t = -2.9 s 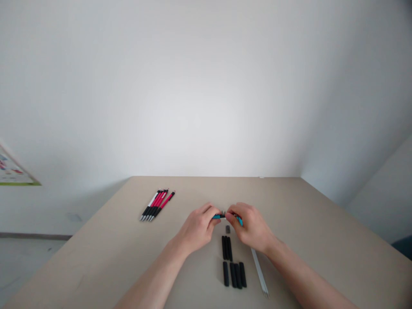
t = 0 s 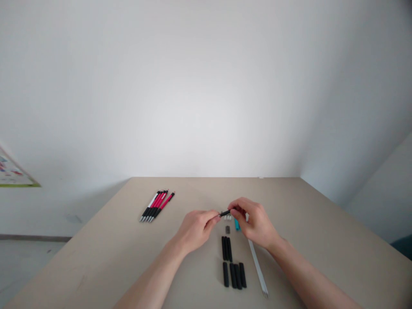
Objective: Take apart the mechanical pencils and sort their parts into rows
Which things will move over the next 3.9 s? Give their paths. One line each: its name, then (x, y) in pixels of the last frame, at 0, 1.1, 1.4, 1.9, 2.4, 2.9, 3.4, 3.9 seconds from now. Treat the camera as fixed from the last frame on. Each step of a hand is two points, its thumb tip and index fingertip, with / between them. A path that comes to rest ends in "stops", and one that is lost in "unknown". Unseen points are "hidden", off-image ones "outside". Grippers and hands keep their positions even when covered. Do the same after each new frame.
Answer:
black inner tube: (225, 213) (236, 236) (239, 243) (240, 248) (233, 250) stops
small metal spring: hidden (222, 222) (222, 222) (222, 223) (224, 227) (225, 228) (225, 227) (228, 216)
left hand: (217, 217)/(218, 224) (218, 223)/(216, 237) (217, 224)/(215, 238) (218, 224)/(215, 237) (219, 229)/(218, 242) (221, 231)/(220, 244) (221, 229)/(220, 242) (218, 219)/(218, 233)
right hand: (234, 210)/(230, 212) (242, 236)/(236, 239) (247, 246)/(238, 250) (248, 243)/(237, 249) (245, 243)/(239, 245) (247, 243)/(240, 239) (238, 236)/(233, 233) (231, 215)/(233, 221)

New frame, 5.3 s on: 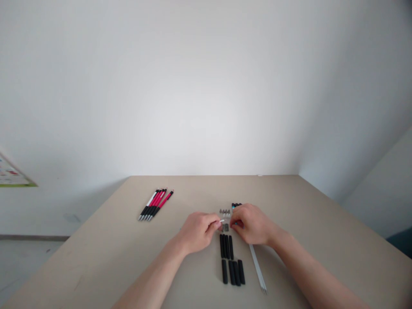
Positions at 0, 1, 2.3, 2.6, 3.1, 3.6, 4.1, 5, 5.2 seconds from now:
teal pencil barrel: hidden hidden hidden hidden (203, 213) (219, 202) (221, 205) (251, 216) (249, 216)
thin white refill: (221, 221) (222, 217) (267, 271) (260, 268) (258, 261) stops
left hand: (220, 222)/(218, 231) (217, 219)/(217, 227) (205, 211)/(215, 208) (204, 209)/(213, 209) (195, 202)/(199, 196) (212, 204)/(214, 208) (217, 212)/(219, 211) (217, 212)/(218, 210) (216, 215)/(219, 213)
right hand: (237, 226)/(232, 230) (230, 215)/(231, 221) (268, 255)/(273, 270) (264, 255)/(268, 267) (218, 223)/(216, 222) (233, 199)/(231, 198) (233, 197)/(231, 194) (251, 204)/(247, 204) (249, 204)/(246, 204)

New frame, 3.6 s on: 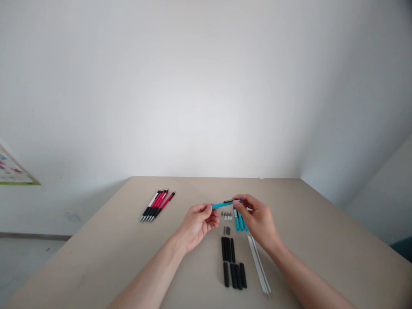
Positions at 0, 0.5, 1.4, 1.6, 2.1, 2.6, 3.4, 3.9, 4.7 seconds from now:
teal pencil barrel: (222, 204) (224, 207) (253, 220) (251, 219) (250, 219) stops
pink mechanical pencil: (164, 205) (164, 205) (164, 205) (164, 205) (164, 205) (164, 205) (164, 205) (164, 205) (172, 195)
left hand: (214, 206)/(216, 211) (218, 214)/(220, 213) (219, 214)/(220, 212) (217, 217)/(220, 216) (218, 220)/(220, 219) (218, 220)/(222, 220) (218, 218)/(221, 214) (215, 219)/(221, 212) (171, 206)/(171, 200)
right hand: (235, 201)/(233, 201) (235, 199)/(233, 196) (252, 207)/(249, 207) (251, 207)/(248, 207) (248, 206)/(246, 207) (245, 203)/(243, 203) (224, 212)/(223, 215) (224, 214)/(225, 218) (238, 200)/(236, 204)

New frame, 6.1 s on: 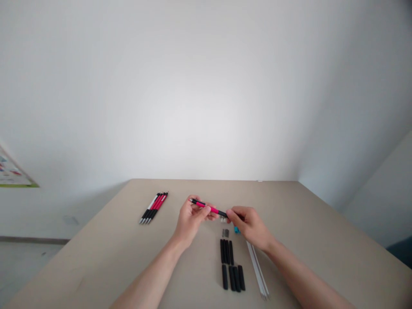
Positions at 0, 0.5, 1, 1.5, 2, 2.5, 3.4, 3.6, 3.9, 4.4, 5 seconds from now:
pink mechanical pencil: (209, 209) (211, 214) (214, 218) (210, 217) (216, 218) (214, 219) (214, 216) (212, 212) (207, 212) (206, 216) (198, 234)
silver cone tip: hidden hidden hidden hidden hidden hidden (224, 214) (229, 206) (220, 210) (216, 214) (217, 216)
black rubber grip: (222, 214) (222, 216) (221, 217) (216, 217) (221, 218) (220, 219) (217, 215) (214, 212) (209, 211) (208, 214) (201, 207)
left hand: (210, 207)/(200, 201) (214, 215)/(215, 217) (216, 219)/(217, 225) (213, 219)/(215, 223) (214, 220)/(217, 226) (217, 221)/(219, 222) (215, 217)/(217, 222) (212, 214)/(215, 216) (208, 214)/(209, 215) (207, 216)/(208, 220) (207, 207)/(210, 212)
right hand: (228, 210)/(230, 226) (225, 208)/(235, 228) (227, 209)/(234, 227) (224, 212)/(228, 225) (226, 214)/(232, 229) (227, 216)/(227, 223) (227, 212)/(224, 214) (232, 205)/(228, 208) (223, 208)/(221, 211) (220, 214)/(215, 215) (219, 216)/(211, 207)

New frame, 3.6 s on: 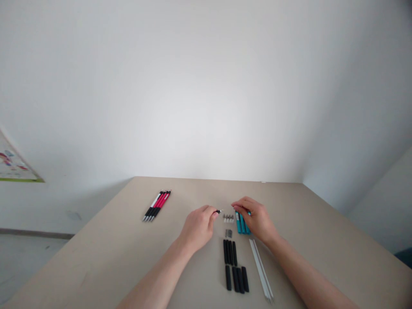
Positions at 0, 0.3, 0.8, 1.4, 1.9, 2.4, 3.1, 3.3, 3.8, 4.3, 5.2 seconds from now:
pink mechanical pencil: (216, 212) (210, 211) (209, 215) (201, 234) (202, 234) (203, 234) (210, 214) (211, 216) (214, 221) (206, 218) (208, 217)
silver cone tip: (232, 206) (223, 210) (218, 213) (219, 216) hidden hidden (222, 215) stops
black rubber grip: (218, 211) (212, 210) (211, 213) (203, 206) (206, 207) (208, 207) (218, 211) (220, 214) (223, 219) (228, 214) (224, 220)
left hand: (215, 213)/(218, 216) (211, 214)/(212, 215) (210, 215)/(211, 219) (210, 206)/(212, 211) (214, 207)/(214, 213) (215, 207)/(216, 213) (215, 215)/(219, 215) (219, 218)/(222, 217) (222, 221)/(217, 228) (218, 221)/(206, 225) (220, 217)/(216, 223)
right hand: (236, 206)/(232, 208) (226, 208)/(224, 210) (223, 214)/(218, 214) (222, 216)/(214, 206) (223, 215)/(216, 205) (223, 215)/(216, 205) (227, 207)/(224, 207) (224, 210)/(229, 221) (226, 214)/(229, 225) (230, 215)/(229, 217) (230, 226)/(220, 217)

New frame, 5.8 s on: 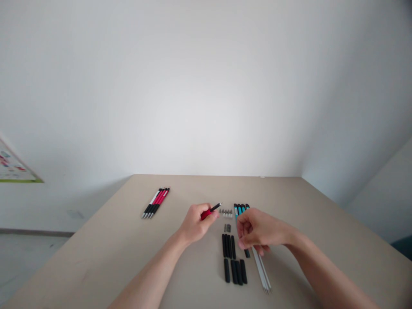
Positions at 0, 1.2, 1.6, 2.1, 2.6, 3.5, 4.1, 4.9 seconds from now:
pink mechanical pencil: (206, 214) (208, 221) (209, 231) (213, 244) (215, 238) (217, 216) stops
black rubber grip: (247, 251) (249, 269) stops
left hand: (219, 213)/(218, 220) (220, 227)/(219, 231) (220, 241)/(220, 246) (219, 256)/(227, 262) (225, 256)/(229, 250) (218, 218)/(220, 225) stops
right hand: (241, 245)/(243, 241) (255, 264)/(247, 256) (255, 265)/(251, 264) (253, 262)/(251, 268) (248, 258)/(245, 258) (227, 213)/(236, 231) (228, 213)/(236, 226) (228, 211)/(233, 223)

